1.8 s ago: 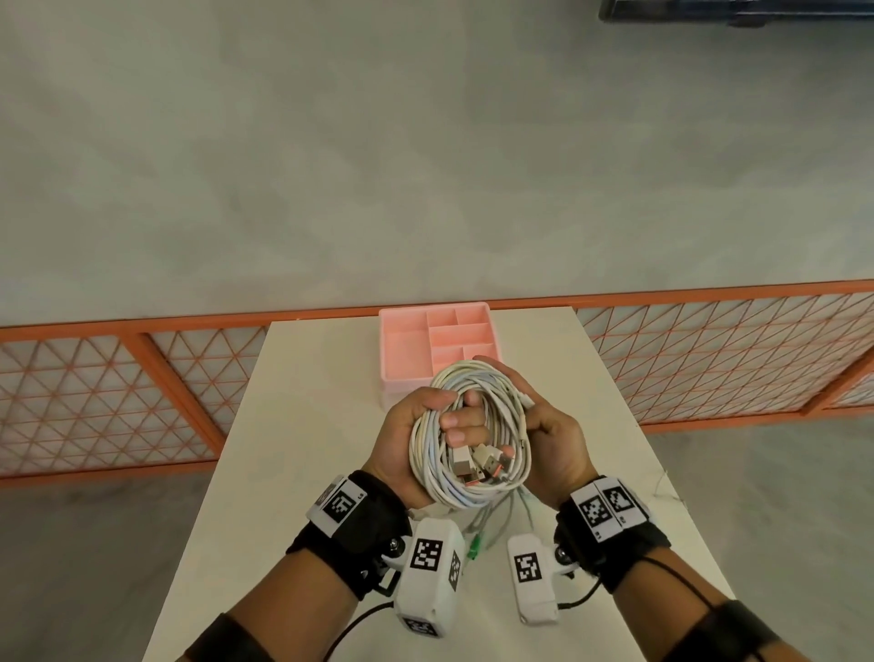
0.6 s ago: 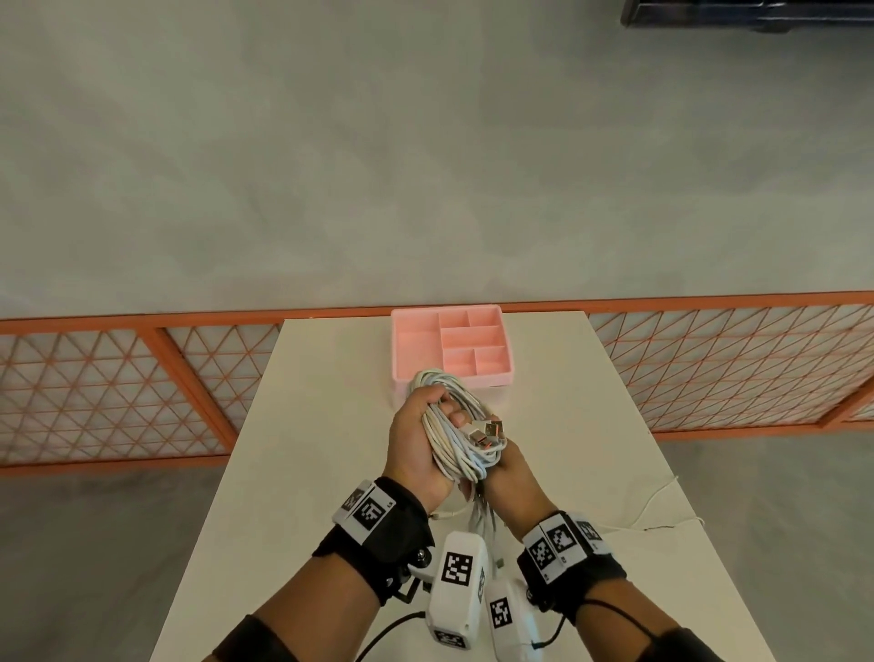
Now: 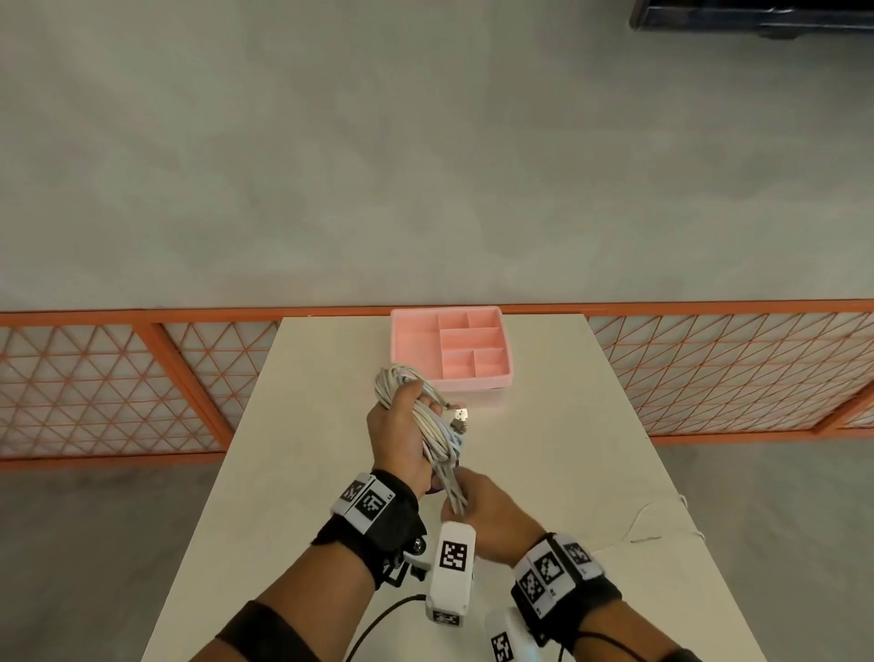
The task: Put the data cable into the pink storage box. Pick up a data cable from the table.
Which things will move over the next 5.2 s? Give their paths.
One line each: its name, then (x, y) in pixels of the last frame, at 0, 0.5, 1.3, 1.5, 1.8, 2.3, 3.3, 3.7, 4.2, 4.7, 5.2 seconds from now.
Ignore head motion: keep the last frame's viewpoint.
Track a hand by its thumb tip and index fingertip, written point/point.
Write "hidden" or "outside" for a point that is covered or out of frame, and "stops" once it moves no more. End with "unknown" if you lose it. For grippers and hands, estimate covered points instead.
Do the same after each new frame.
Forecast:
coiled bundle of white data cables: (426, 426) (415, 412) (409, 412) (411, 412) (425, 418) (430, 433) (454, 461) (437, 426) (424, 422) (407, 426) (449, 476)
left hand: (420, 388)/(425, 393) (451, 394)/(422, 387) (445, 427)/(414, 400) (446, 422)/(423, 397) (461, 441)/(442, 397) (457, 536)/(441, 460) (455, 439)/(480, 436) (414, 393)/(457, 394) (397, 383)/(427, 382) (423, 412)/(420, 406) (450, 441)/(466, 452)
right hand: (442, 517)/(435, 499) (443, 512)/(439, 495) (445, 447)/(421, 456) (441, 475)/(418, 439) (460, 488)/(434, 463) (462, 483)/(445, 505) (452, 402)/(472, 406) (476, 368)/(468, 395) (457, 461)/(458, 473) (438, 485)/(455, 500) (440, 475)/(447, 469)

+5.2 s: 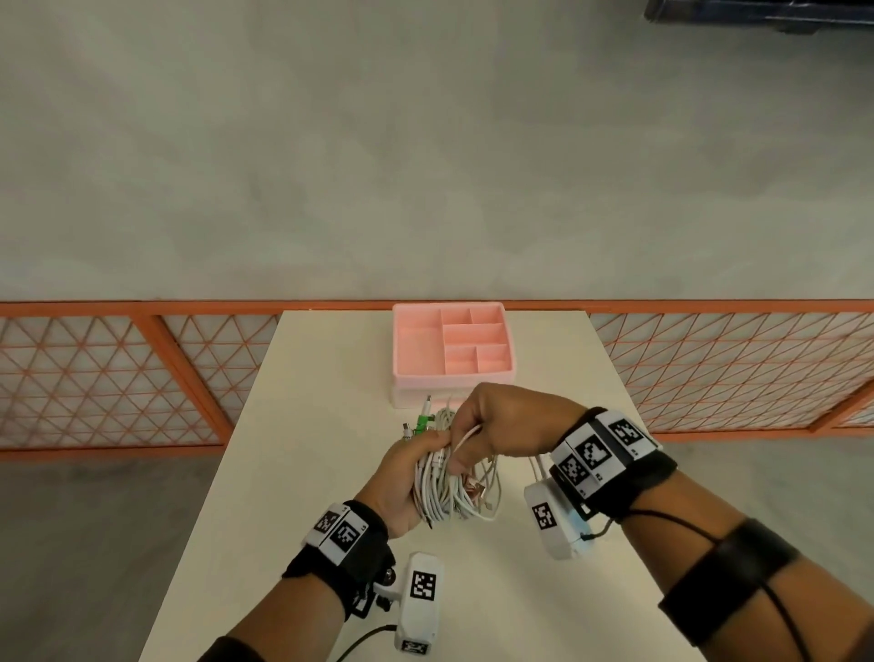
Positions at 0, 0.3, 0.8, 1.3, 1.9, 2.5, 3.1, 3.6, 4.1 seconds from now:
coiled bundle of white data cables: (455, 472) (468, 472) (467, 473) (463, 477) (467, 468) (445, 409) (428, 406) (444, 434) (477, 473)
left hand: (456, 437)/(471, 449) (456, 413)/(482, 435) (461, 427)/(486, 441) (451, 423)/(494, 447) (464, 422)/(470, 425) (432, 410)/(437, 410) (421, 407)/(421, 401) (441, 430)/(442, 423) (457, 424)/(469, 433)
right hand: (446, 471)/(453, 465) (440, 416)/(448, 410) (456, 396)/(463, 430) (443, 399)/(470, 445) (454, 394)/(481, 432) (501, 383)/(500, 427) (477, 465)/(467, 454) (439, 463)/(447, 472) (445, 417)/(456, 412)

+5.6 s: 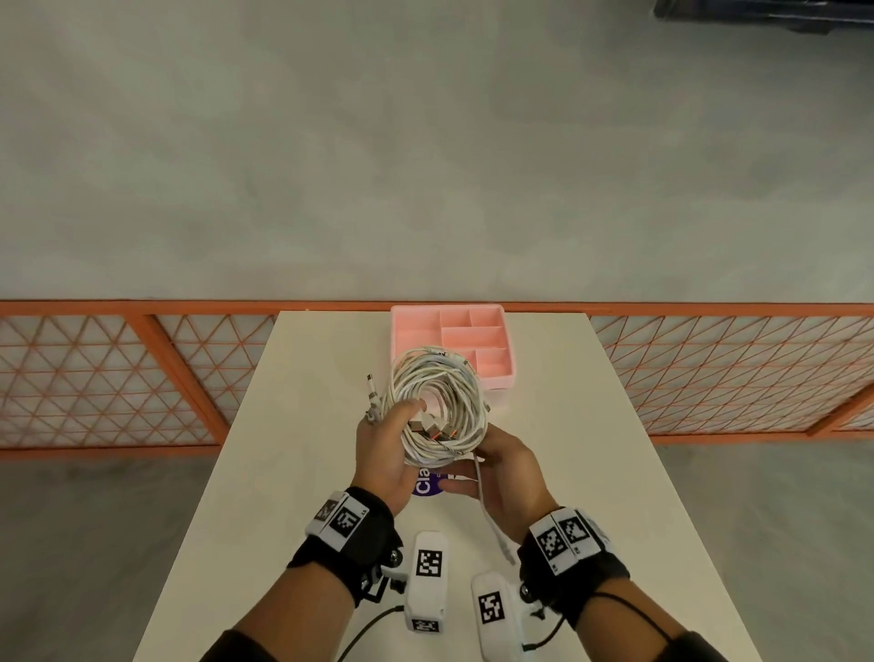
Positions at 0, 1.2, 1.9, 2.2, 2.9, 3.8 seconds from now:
coiled bundle of white data cables: (438, 405) (457, 455) (449, 480) (456, 480) (522, 483) (519, 495)
clear plastic drawer of the pink storage box: (432, 400) (432, 400) (432, 400) (432, 400) (455, 394) (458, 415)
left hand: (423, 404)/(426, 400) (467, 448)/(453, 444) (435, 472)/(436, 477) (458, 463)/(459, 457) (455, 400)/(455, 412) (454, 438)/(458, 443)
right hand: (470, 442)/(441, 434) (474, 455)/(471, 448) (458, 476)/(459, 477) (466, 475)/(468, 476) (528, 471)/(528, 468) (525, 485)/(525, 483)

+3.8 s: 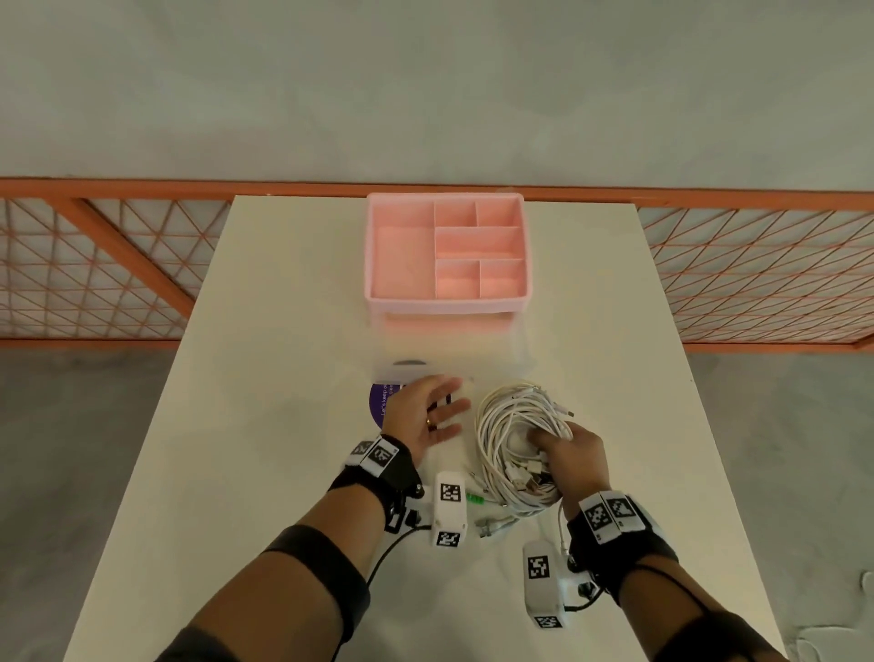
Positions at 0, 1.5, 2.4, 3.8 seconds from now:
coiled bundle of white data cables: (520, 448) (429, 345) (434, 373) (432, 369)
clear plastic drawer of the pink storage box: (451, 348) (434, 364) (445, 381) (456, 381)
left hand: (444, 375)/(450, 379) (375, 379)/(371, 383) (431, 378)/(411, 319) (392, 363)/(385, 373)
right hand: (529, 437)/(530, 432) (452, 334)/(456, 325) (460, 360)/(462, 359) (488, 378)/(504, 380)

